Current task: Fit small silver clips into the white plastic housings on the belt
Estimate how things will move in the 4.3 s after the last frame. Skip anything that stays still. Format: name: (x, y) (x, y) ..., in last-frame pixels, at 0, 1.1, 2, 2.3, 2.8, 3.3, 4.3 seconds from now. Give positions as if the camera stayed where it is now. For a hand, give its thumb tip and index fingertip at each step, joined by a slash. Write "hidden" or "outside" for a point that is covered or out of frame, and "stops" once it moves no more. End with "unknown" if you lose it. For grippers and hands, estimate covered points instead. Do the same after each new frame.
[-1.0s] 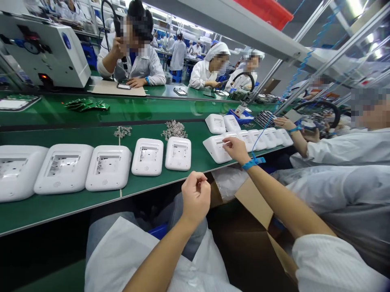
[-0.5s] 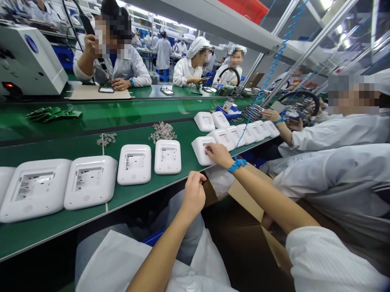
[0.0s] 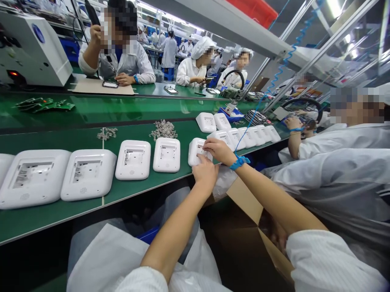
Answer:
white plastic housing: (200, 152) (205, 163) (205, 161) (205, 161) (205, 161) (203, 159) (203, 157)
left hand: (217, 165)/(205, 155) (212, 167)/(203, 165) (213, 168)/(204, 167) (213, 168)/(203, 166) (213, 167)/(203, 167) (215, 165)/(205, 163) (213, 166)/(202, 165)

